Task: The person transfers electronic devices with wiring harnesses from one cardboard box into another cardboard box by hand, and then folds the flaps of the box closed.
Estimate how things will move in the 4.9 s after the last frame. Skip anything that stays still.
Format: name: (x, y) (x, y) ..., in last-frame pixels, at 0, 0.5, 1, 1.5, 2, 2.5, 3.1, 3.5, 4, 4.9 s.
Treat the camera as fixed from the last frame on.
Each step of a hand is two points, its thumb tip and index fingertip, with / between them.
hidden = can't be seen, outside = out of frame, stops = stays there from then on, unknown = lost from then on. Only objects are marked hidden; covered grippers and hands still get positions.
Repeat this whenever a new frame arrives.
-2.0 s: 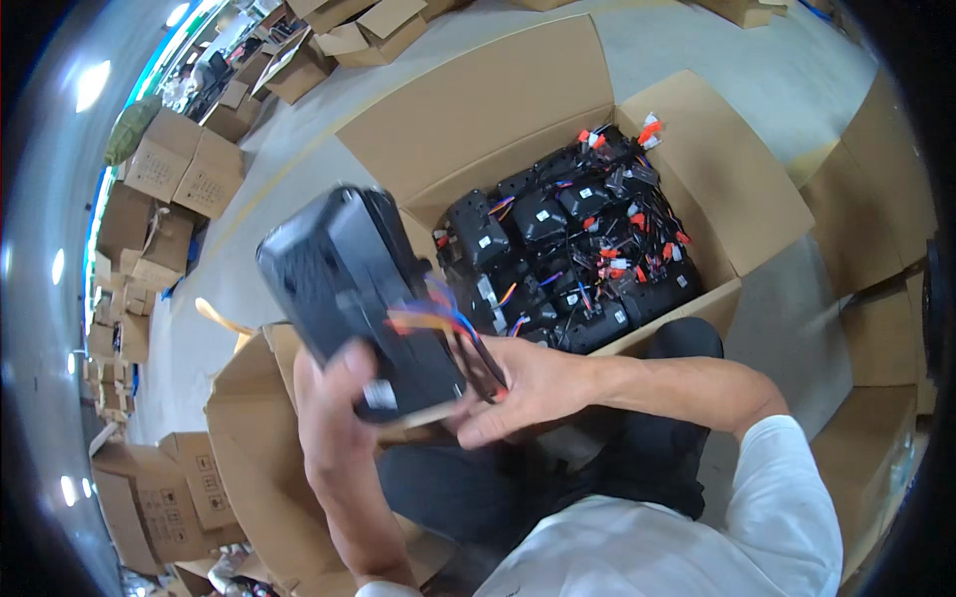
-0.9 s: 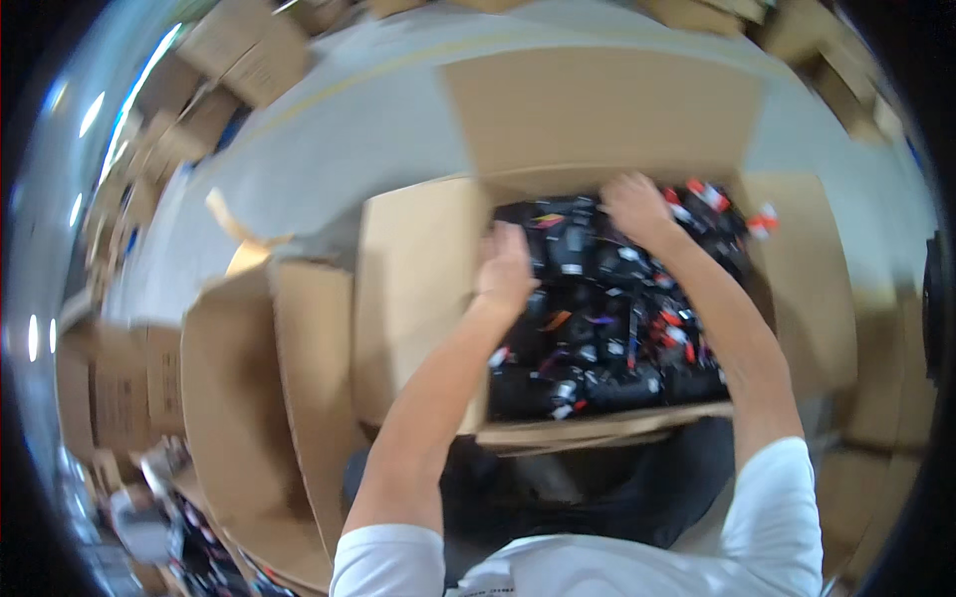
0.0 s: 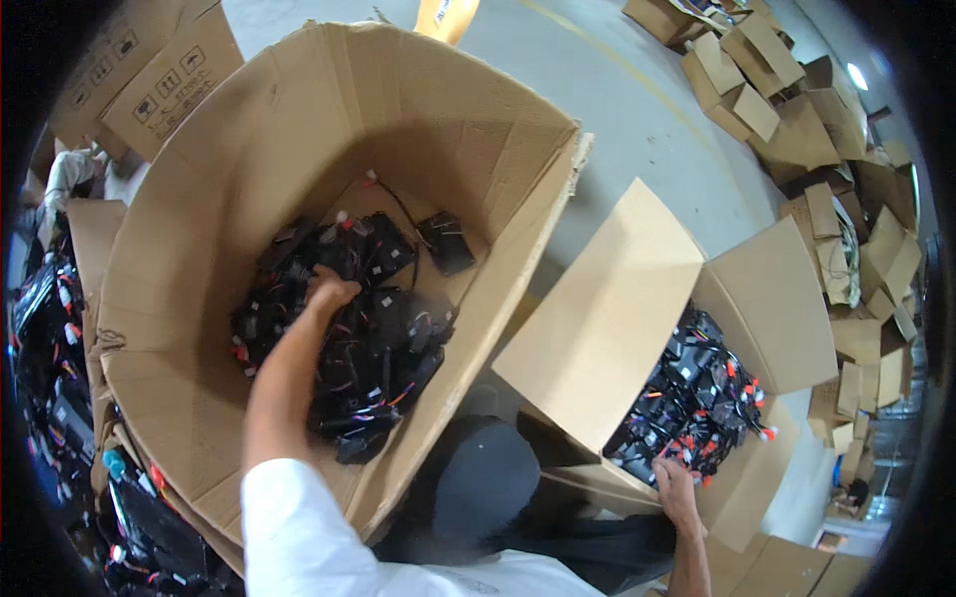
black display unit with wiring harness: (332, 279) (289, 233) (265, 326) (204, 280) (508, 358) (537, 436) (527, 524) (683, 414) (655, 382) (690, 395)
black display unit with wiring harness: hidden (447, 234) (399, 398) (470, 346) (641, 477) (623, 492) (637, 548) hidden hidden hidden
left hand: (371, 283)/(333, 261) (277, 331)/(316, 297) (190, 384)/(320, 376) (194, 356)/(170, 332) (538, 552)/(630, 534) (547, 540)/(570, 502) (597, 575)/(587, 498) (639, 532)/(636, 516) (771, 380)/(809, 357) (428, 363)/(420, 350)
right hand: (672, 476)/(672, 469) (525, 430)/(580, 321) (399, 416)/(396, 350) (474, 376)/(500, 331) (636, 529)/(594, 476) (590, 596)/(614, 497) outside/(686, 524) (800, 518)/(796, 483) (691, 415)/(694, 411) (681, 407)/(689, 403)

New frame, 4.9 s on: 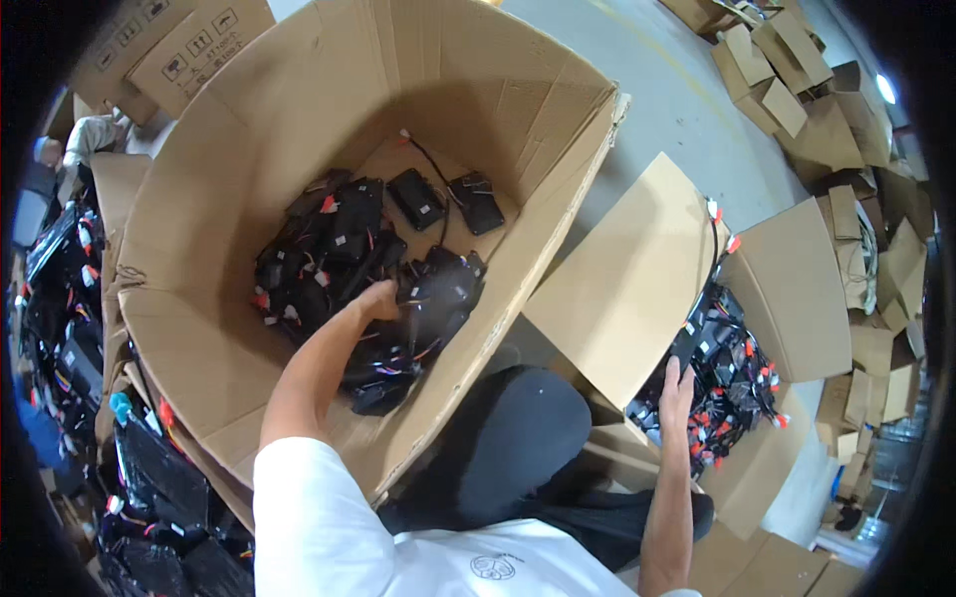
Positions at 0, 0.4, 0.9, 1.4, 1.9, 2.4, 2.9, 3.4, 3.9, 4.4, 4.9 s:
black display unit with wiring harness: (403, 296) (335, 252) (548, 525) (497, 502) (717, 427) (814, 449) hidden hidden hidden hidden hidden
black display unit with wiring harness: hidden hidden (378, 152) (633, 194) (618, 414) (749, 444) (763, 436) (702, 376) (688, 371) (695, 381) (687, 381)
left hand: (413, 316)/(404, 303) (327, 249)/(339, 223) outside/(485, 357) (443, 508)/(462, 399) (622, 446)/(633, 394) (844, 438)/(823, 394) (832, 435)/(810, 389) (804, 359)/(813, 346) (552, 176)/(549, 144) (364, 243)/(355, 203) (359, 222)/(342, 197)
right hand: (679, 363)/(684, 360) (675, 369)/(706, 347) (650, 330)/(434, 311) (793, 313)/(736, 262) (735, 485)/(758, 420) (807, 494)/(824, 447) (809, 487)/(818, 441) (751, 431)/(737, 417) (705, 400)/(704, 396) (678, 392)/(678, 400) (676, 390)/(676, 404)

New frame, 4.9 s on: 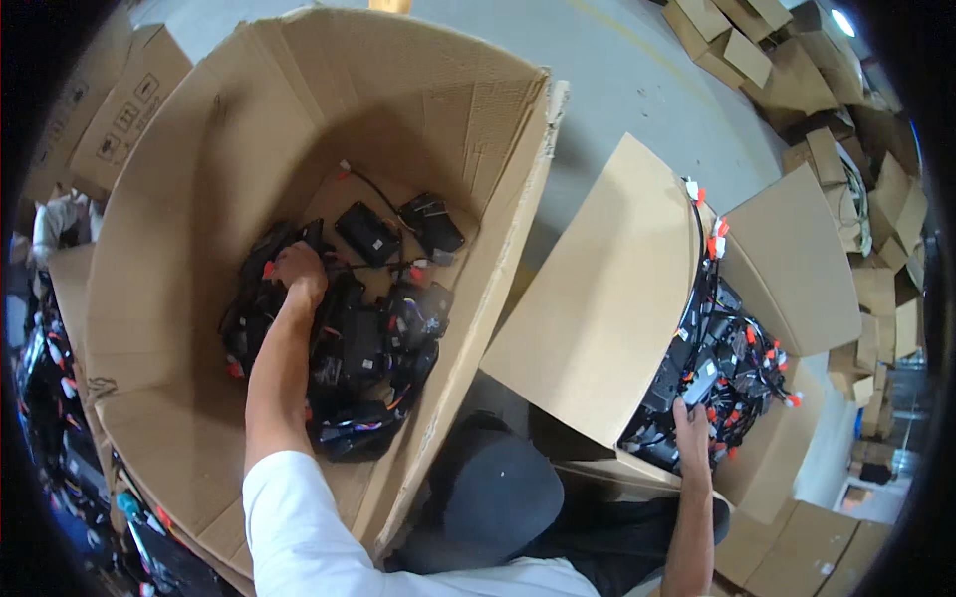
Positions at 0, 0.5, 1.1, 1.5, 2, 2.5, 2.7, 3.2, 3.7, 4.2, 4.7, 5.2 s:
black display unit with wiring harness: (699, 385) (701, 393) (696, 404) stops
black display unit with wiring harness: (303, 260) (295, 310) outside outside (665, 527) (753, 574) hidden hidden hidden hidden hidden hidden
black display unit with wiring harness: hidden (267, 410) outside outside (710, 594) (793, 539) (787, 541) (849, 504) (815, 454) (720, 435) (713, 433) hidden
black display unit with wiring harness: hidden hidden hidden hidden hidden hidden hidden hidden hidden hidden (308, 337) (310, 411)
left hand: (329, 274)/(307, 252) (283, 341)/(295, 318) outside/(372, 587) outside/(673, 548) (708, 538)/(705, 484) outside/(791, 554) (785, 577)/(781, 534) (796, 452)/(787, 463) (774, 429)/(777, 407) (342, 299)/(330, 277) (297, 382)/(303, 362) (291, 431)/(324, 373)
right hand: (684, 406)/(686, 419) (702, 418)/(728, 398) outside/(740, 590) outside/(736, 556) (782, 550)/(783, 487) (787, 542)/(782, 512) (772, 548)/(773, 524) (841, 527)/(835, 500) (815, 468)/(803, 452) (736, 427)/(725, 421) (716, 460)/(721, 447) (536, 461)/(545, 437)

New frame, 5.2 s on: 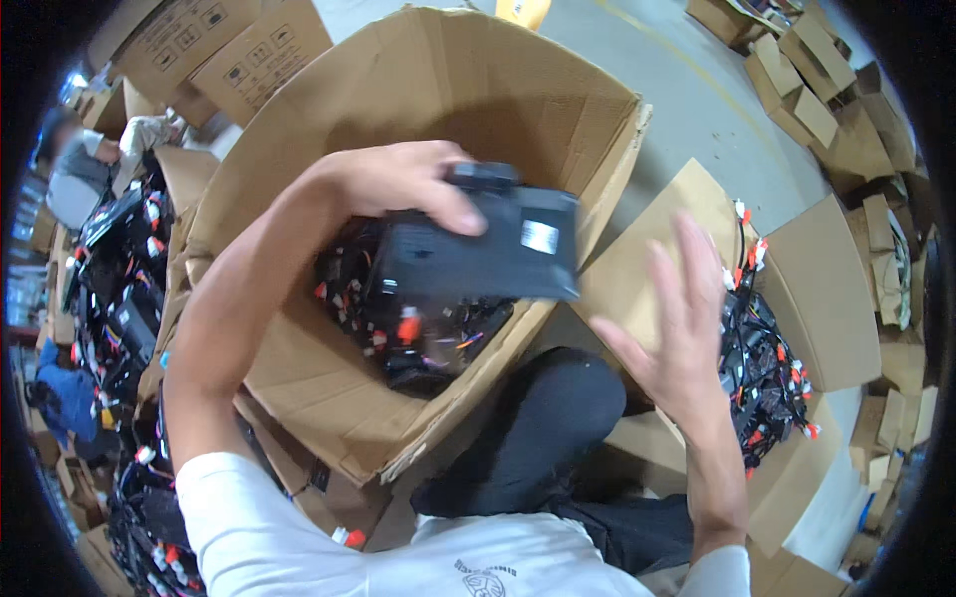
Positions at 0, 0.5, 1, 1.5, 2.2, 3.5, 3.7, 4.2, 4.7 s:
black display unit with wiring harness: (478, 243) (689, 190) (723, 202) (809, 478) (772, 452) (746, 448) (748, 450) (754, 454) (759, 459)
black display unit with wiring harness: hidden (447, 292) (489, 230) (795, 484) hidden hidden hidden hidden hidden
black display unit with wiring harness: hidden hidden hidden hidden hidden (399, 238) (415, 255) (442, 199) (853, 504)
left hand: (476, 239)/(486, 230) (450, 293)/(428, 283) (478, 255)/(482, 226) (809, 459)/(862, 409) (809, 350)/(825, 325) (413, 270)/(402, 244) (422, 271)/(411, 253) (419, 206)/(422, 181) unknown
right hand: (626, 312)/(649, 254) (698, 231)/(712, 205) (743, 235)/(754, 220) (793, 503)/(816, 419) (779, 467)/(771, 458) (744, 466)/(748, 466) (746, 464)/(752, 463) (753, 418)/(759, 408) (861, 522)/(886, 360)

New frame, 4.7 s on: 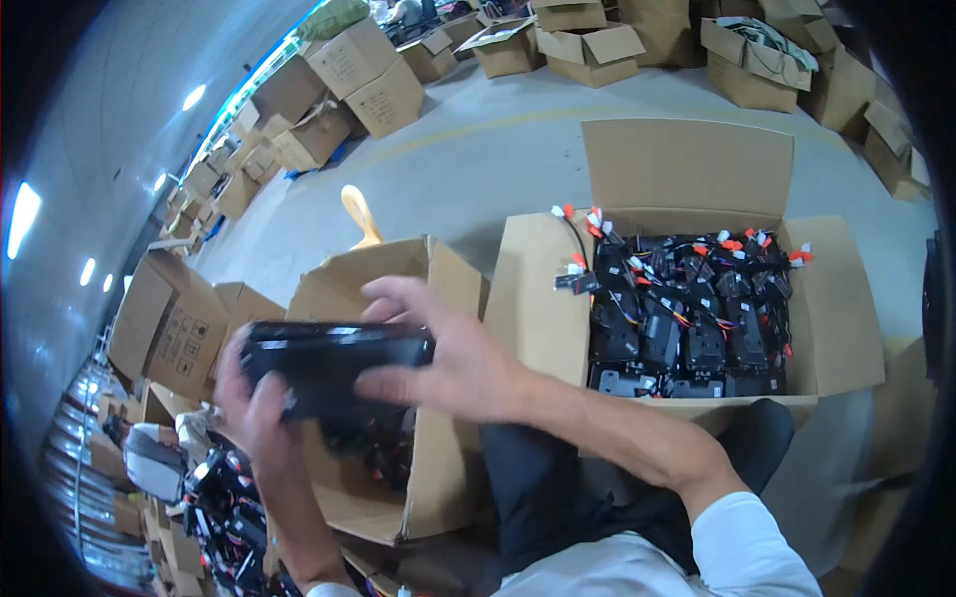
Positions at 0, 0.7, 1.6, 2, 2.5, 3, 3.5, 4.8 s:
black display unit with wiring harness: (336, 366) (362, 298) (691, 193) (805, 324) (770, 336) hidden hidden (779, 330)
black display unit with wiring harness: hidden hidden hidden hidden hidden (447, 425) (454, 417) (557, 330)
left hand: (273, 369)/(267, 321) (288, 382)/(306, 337) (565, 413)/(573, 404) (704, 311)/(720, 278) (363, 368)/(361, 366) (428, 431)/(418, 420) (453, 411)/(446, 415) (520, 133)/(552, 165)
right hand: (366, 362)/(383, 286) (403, 357)/(410, 282) (727, 247)/(726, 196) (813, 329)/(825, 321) (787, 319)/(797, 319) (774, 353)/(783, 353) (745, 363)/(752, 361) (617, 350)/(595, 333)

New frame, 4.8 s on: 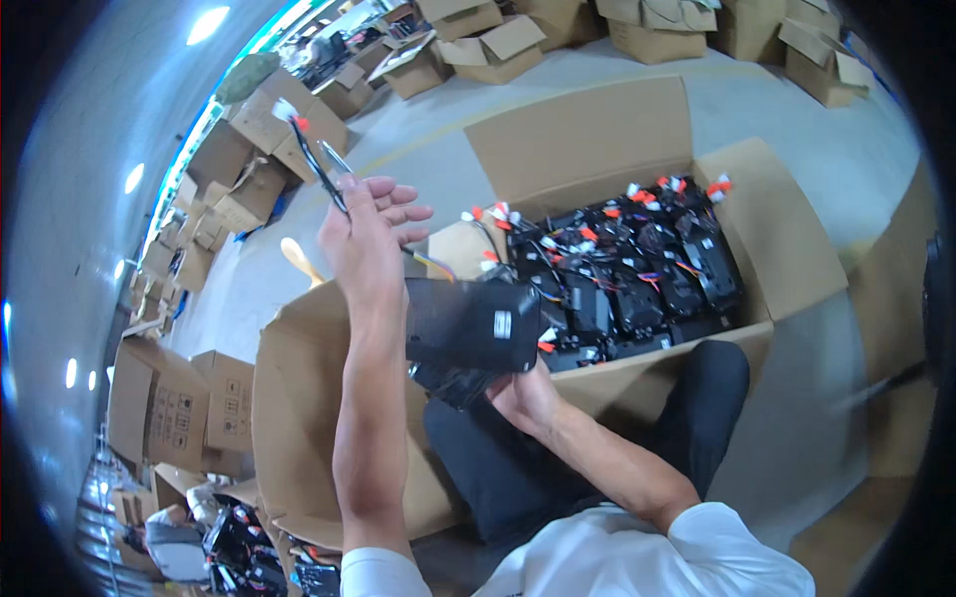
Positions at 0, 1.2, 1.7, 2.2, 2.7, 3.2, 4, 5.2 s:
cardboard packing box with four flaps: (620, 276) (620, 276) (620, 276) (620, 276) (620, 276) (620, 276) (620, 276) (642, 290)
black display unit with wiring harness: (471, 325) hidden (590, 304) (590, 304) (590, 304) (590, 304) (590, 304) hidden
black display unit with wiring harness: (456, 382) (602, 290) (646, 310) (619, 342) (614, 338) (614, 338) (614, 338) hidden
left hand: (345, 180)/(389, 192) (551, 248)/(573, 247) (468, 244)/(470, 263) (538, 228)/(497, 219) (554, 245)/(557, 229) (515, 216)/(494, 213) (518, 262)/(505, 241) (531, 396)/(548, 372)
right hand: (503, 329)/(485, 318) (631, 380)/(623, 247) (647, 295)/(654, 261) (653, 332)/(665, 325) (648, 258)/(651, 242) (695, 268)/(706, 254) (811, 272)/(822, 254) (777, 346)/(771, 319)

